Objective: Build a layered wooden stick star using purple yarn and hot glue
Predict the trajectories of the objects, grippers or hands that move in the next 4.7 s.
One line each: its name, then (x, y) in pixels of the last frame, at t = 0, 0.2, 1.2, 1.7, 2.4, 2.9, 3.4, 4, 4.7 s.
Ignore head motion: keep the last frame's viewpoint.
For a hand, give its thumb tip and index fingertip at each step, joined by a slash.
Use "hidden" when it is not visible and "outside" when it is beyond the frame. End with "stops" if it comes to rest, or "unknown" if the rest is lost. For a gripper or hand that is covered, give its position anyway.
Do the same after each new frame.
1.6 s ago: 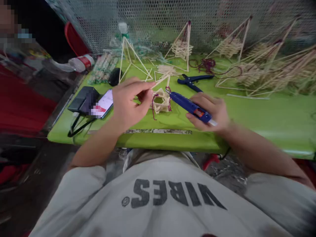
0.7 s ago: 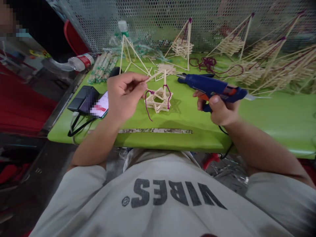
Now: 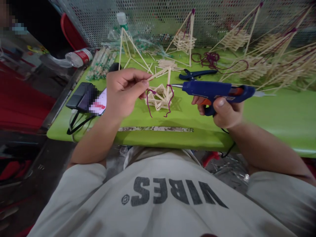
right hand: (214, 102)/(200, 101) (212, 103)/(201, 103) (212, 103)/(205, 105) (212, 104)/(206, 105) (211, 105)/(206, 105) (210, 103)/(204, 105) stops

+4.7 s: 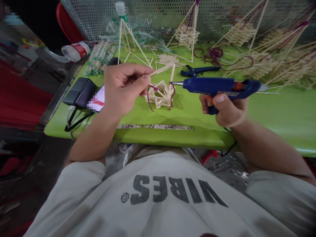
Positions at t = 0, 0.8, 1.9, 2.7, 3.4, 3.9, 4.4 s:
blue hot glue gun: (217, 87) (219, 84) (235, 53) (224, 68) (215, 80) (212, 81) (211, 81)
wooden stick triangle with purple yarn ties: (164, 80) (163, 79) (155, 70) (159, 74) (165, 91) stops
left hand: (154, 75)/(153, 73) (153, 74)/(153, 74) (146, 68)/(149, 69) (149, 73)/(151, 71) (155, 84)/(158, 83) (155, 86)/(159, 84) (156, 87)/(161, 86)
right hand: (214, 100)/(206, 101) (216, 96)/(203, 99) (251, 44)/(227, 63) unknown

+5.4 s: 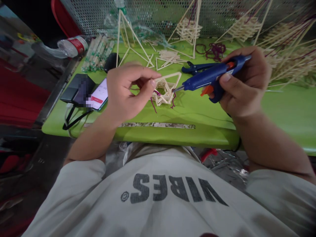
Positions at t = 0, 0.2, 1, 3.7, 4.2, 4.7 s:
blue hot glue gun: (213, 75) (212, 74) (210, 77) (243, 99) (239, 104) (239, 104)
wooden stick triangle with purple yarn ties: (167, 84) (167, 83) (166, 82) (150, 55) (159, 66) (166, 74)
left hand: (159, 80)/(162, 79) (158, 82)/(161, 80) (156, 82)/(156, 83) (133, 53)/(130, 45) (145, 58)/(142, 57) (151, 67)/(151, 65)
right hand: (221, 73)/(226, 60) (219, 72)/(226, 59) (217, 82)/(226, 59) (239, 99)/(252, 91) (250, 90)/(250, 92) (175, 93)/(174, 90)

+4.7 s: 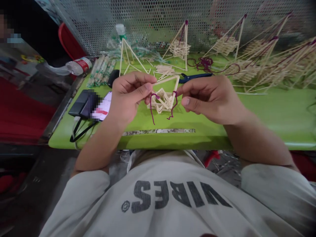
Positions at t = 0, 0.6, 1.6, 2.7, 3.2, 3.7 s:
wooden stick triangle with purple yarn ties: (167, 89) (175, 100) (164, 88) (172, 96) (164, 88) (156, 84)
left hand: (155, 84)/(153, 82) (160, 92)/(164, 89) (149, 83)/(148, 81) (157, 88)/(155, 87) (147, 81)/(149, 80) (131, 72)/(137, 79)
right hand: (175, 103)/(174, 101) (181, 108)/(186, 110) (223, 42)/(220, 59) (183, 105)/(186, 108) (179, 96)/(183, 101) (181, 91)/(187, 96)

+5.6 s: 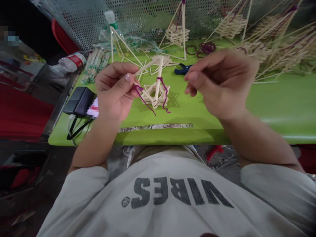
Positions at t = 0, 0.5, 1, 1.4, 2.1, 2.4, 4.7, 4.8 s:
wooden stick triangle with purple yarn ties: (152, 80) (160, 83) (161, 83) (147, 70) (159, 82) (163, 84) (161, 79) (161, 78)
left hand: (128, 71)/(132, 71) (144, 78)/(143, 75) (147, 81)/(149, 77) (127, 69)/(126, 65) (140, 80)/(140, 74) (146, 83)/(145, 76) (149, 78)/(148, 74) (147, 77)/(146, 73)
right hand: (187, 75)/(190, 74) (169, 101)/(170, 104) (169, 94)/(174, 104) (199, 54)/(206, 78) (170, 100)/(167, 98) (172, 98)/(172, 103) (257, 123)/(284, 111) (239, 112)/(254, 98)

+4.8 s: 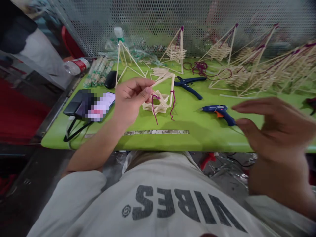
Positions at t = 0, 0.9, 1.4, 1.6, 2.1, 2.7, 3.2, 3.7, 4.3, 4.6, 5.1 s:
wooden stick triangle with purple yarn ties: (164, 89) (164, 93) (166, 96) (167, 96) (168, 98) (169, 97) (167, 95) stops
left hand: (153, 88)/(152, 84) (157, 91)/(153, 87) (158, 94)/(156, 88) (156, 94)/(156, 88) (158, 97)/(159, 90) (159, 97)/(159, 90) (156, 94)/(154, 89) stops
right hand: (227, 121)/(239, 110) (173, 107)/(175, 108) (176, 102)/(176, 103) (174, 108)/(179, 104) (175, 105)/(177, 106) (177, 104)/(177, 102) (199, 93)/(190, 97) (188, 94)/(183, 100) (184, 97)/(184, 107) (182, 102)/(180, 106) (174, 107)/(179, 105)

